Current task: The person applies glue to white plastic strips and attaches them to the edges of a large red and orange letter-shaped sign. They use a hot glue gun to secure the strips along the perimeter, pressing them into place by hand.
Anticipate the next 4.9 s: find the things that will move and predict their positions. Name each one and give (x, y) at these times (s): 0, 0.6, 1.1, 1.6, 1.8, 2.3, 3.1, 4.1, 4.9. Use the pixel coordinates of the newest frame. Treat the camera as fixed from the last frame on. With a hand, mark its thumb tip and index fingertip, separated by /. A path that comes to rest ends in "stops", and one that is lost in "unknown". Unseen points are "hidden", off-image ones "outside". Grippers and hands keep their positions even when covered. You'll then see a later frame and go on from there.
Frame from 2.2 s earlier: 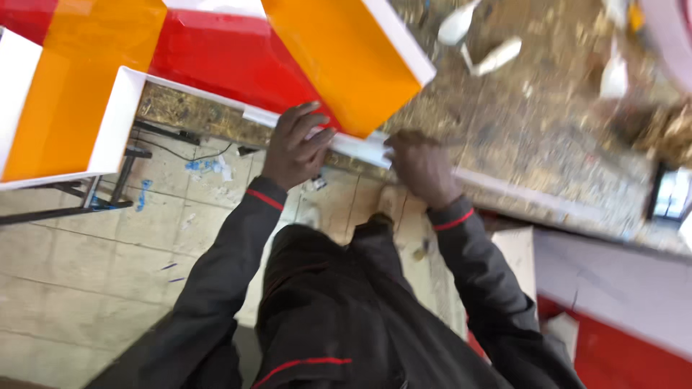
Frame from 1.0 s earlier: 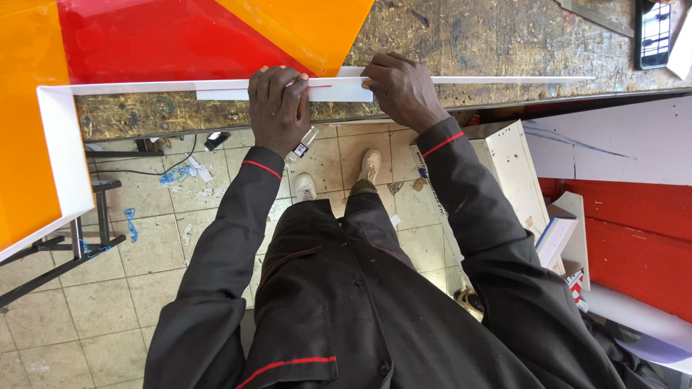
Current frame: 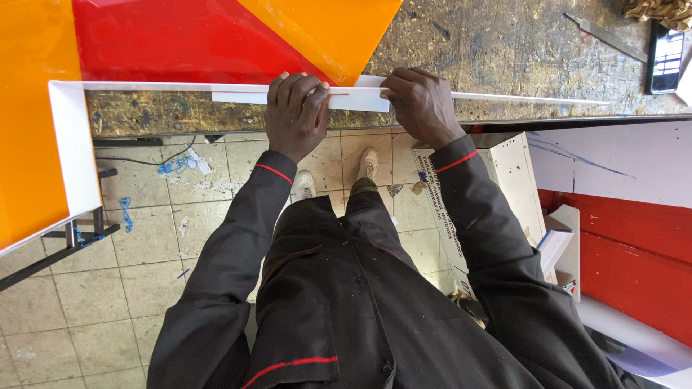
left hand: (325, 92)/(325, 90) (332, 95)/(330, 88) (332, 96)/(329, 88) (331, 95)/(329, 88) (333, 96)/(331, 89) (333, 96)/(329, 89) (302, 97)/(312, 86) (233, 94)/(236, 81) (231, 86)/(232, 84)

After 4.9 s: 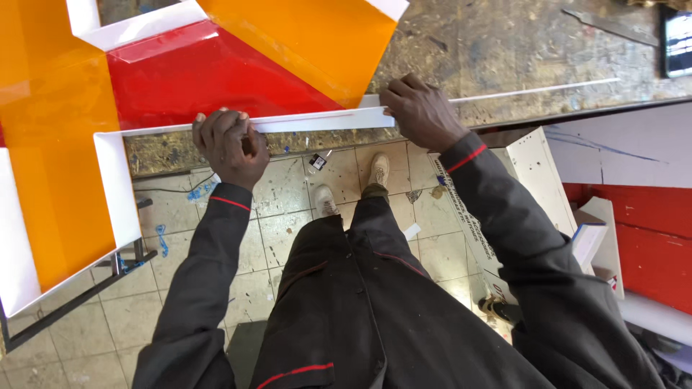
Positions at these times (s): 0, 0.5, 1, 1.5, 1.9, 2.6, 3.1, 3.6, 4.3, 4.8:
short white plastic strip: (316, 123) (320, 122) (311, 123) (307, 124) (313, 125) (319, 126) (320, 137) (305, 140) (366, 176) (527, 39)
left hand: (247, 121)/(248, 120) (253, 125)/(246, 114) (249, 133)/(246, 115) (217, 152)/(207, 132) (214, 164)/(202, 149) (276, 165)/(264, 155) (269, 185)/(261, 181) (236, 169)/(230, 172) (336, 174)/(325, 181) (401, 75)/(396, 64)
right hand: (388, 108)/(388, 101) (386, 107)/(384, 99) (345, 152)/(336, 138) (345, 151)/(334, 132) (346, 151)/(335, 133) (395, 129)/(392, 122) (395, 133)/(387, 134) (388, 155)/(379, 150) (422, 201)/(414, 194) (515, 109)/(502, 101)

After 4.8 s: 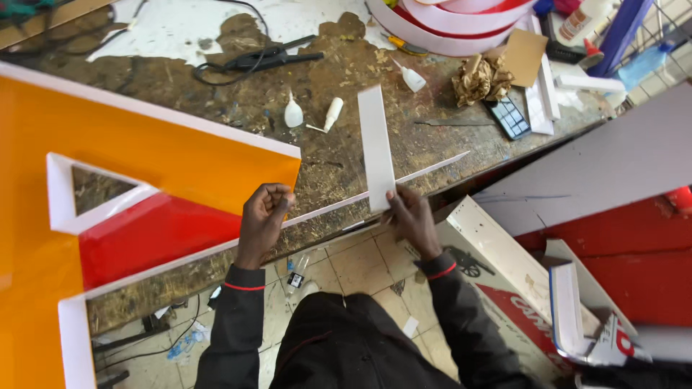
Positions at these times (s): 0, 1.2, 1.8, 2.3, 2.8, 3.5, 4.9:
short white plastic strip: (376, 148) (372, 53) stops
round white glue bottle: (293, 113) (386, 108) (408, 99) stops
slim white glue bottle: (333, 113) (428, 94) (441, 85) (436, 93) stops
black corded hair straightener: (265, 58) (265, 58) (265, 58) (265, 58) (272, 69) (277, 82) (314, 170)
left hand: (290, 195)/(289, 188) (387, 117)/(383, 104) (381, 111)/(374, 95) (272, 94)/(261, 73) (235, 87)/(232, 80) (118, 91)/(124, 81) (189, 163)/(190, 146)
right hand: (388, 193)/(383, 189) (413, 115)/(408, 90) (420, 108)/(416, 67) (387, 101)/(373, 90) (342, 149)/(330, 140) (266, 96)/(260, 83) (280, 155)/(295, 145)

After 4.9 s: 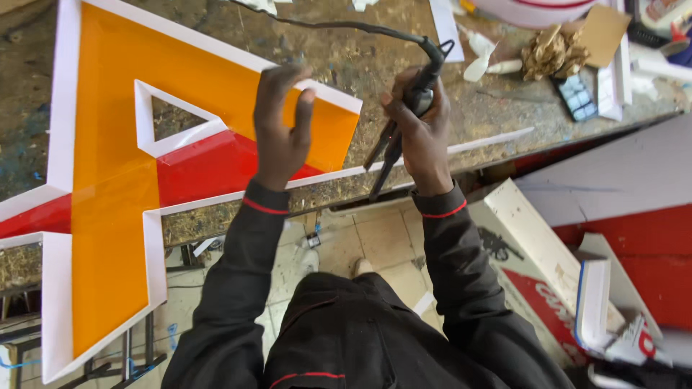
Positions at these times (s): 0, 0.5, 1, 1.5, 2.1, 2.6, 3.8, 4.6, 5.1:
black corded hair straightener: (405, 117) (363, 138) (351, 147) (373, 151) (371, 122) (359, 115) (360, 131) stops
orange and red letter-shaped sign: (178, 153) (178, 153) (178, 153) (178, 153) (178, 153) (193, 141) (194, 127) (194, 117) (196, 109)
left hand: (307, 90)/(310, 75) (312, 183)/(316, 177) (320, 181)/(320, 178) (330, 173)/(332, 171) (335, 165)/(340, 153) (346, 167)/(336, 117) (348, 174)/(345, 128) (345, 167)/(343, 122) (343, 168)/(342, 122)
right hand: (383, 95)/(400, 87) (344, 122)/(355, 115) (329, 173)/(341, 135) (351, 171)/(357, 148) (346, 135)/(354, 116) (339, 135)/(349, 113) (348, 147)/(351, 118) (341, 145)/(349, 124) (340, 144)/(346, 124)

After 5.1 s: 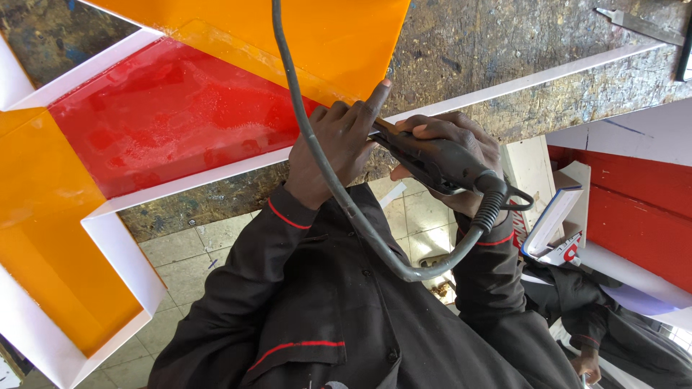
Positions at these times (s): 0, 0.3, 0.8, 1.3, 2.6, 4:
black corded hair straightener: (432, 158) (434, 158) (432, 159) (431, 157) (427, 162) (403, 133)
orange and red letter-shaped sign: (93, 89) (93, 89) (99, 81) (99, 67) (94, 82) (106, 119)
left hand: (370, 144)/(388, 83) (370, 145)/(386, 85) (370, 145)/(383, 74) (370, 144)/(376, 77) (356, 136)/(386, 83) (376, 126)/(376, 81)
right hand: (390, 162)/(410, 134) (394, 162)/(415, 136) (397, 150)/(412, 138) (414, 144)/(408, 129) (404, 158)/(401, 136) (382, 162)/(396, 116)

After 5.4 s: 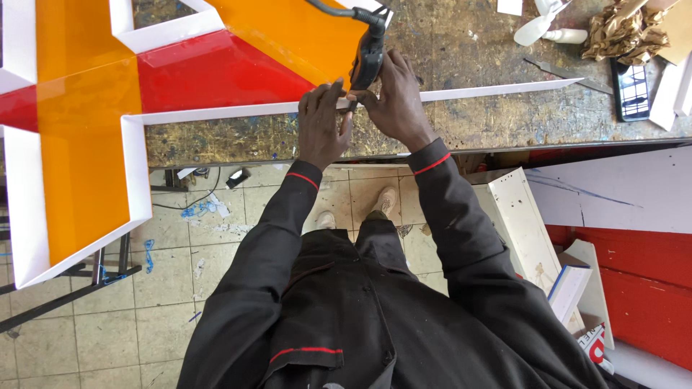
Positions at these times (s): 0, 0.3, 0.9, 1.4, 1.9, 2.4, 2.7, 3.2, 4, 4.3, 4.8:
left hand: (349, 112)/(341, 81) (333, 112)/(346, 84) (213, 117)/(200, 96) (311, 112)/(306, 89) (295, 112)/(291, 95) (294, 106)/(291, 102) (306, 108)/(291, 98) stops
right hand: (345, 90)/(360, 74) (345, 93)/(360, 77) (345, 91)/(357, 76) (346, 91)/(360, 76) (350, 97)/(364, 72) (349, 97)/(366, 79) (352, 98)/(367, 82) (355, 96)/(366, 76) (355, 94)/(365, 55) (354, 97)/(365, 67) (356, 96)/(368, 72)

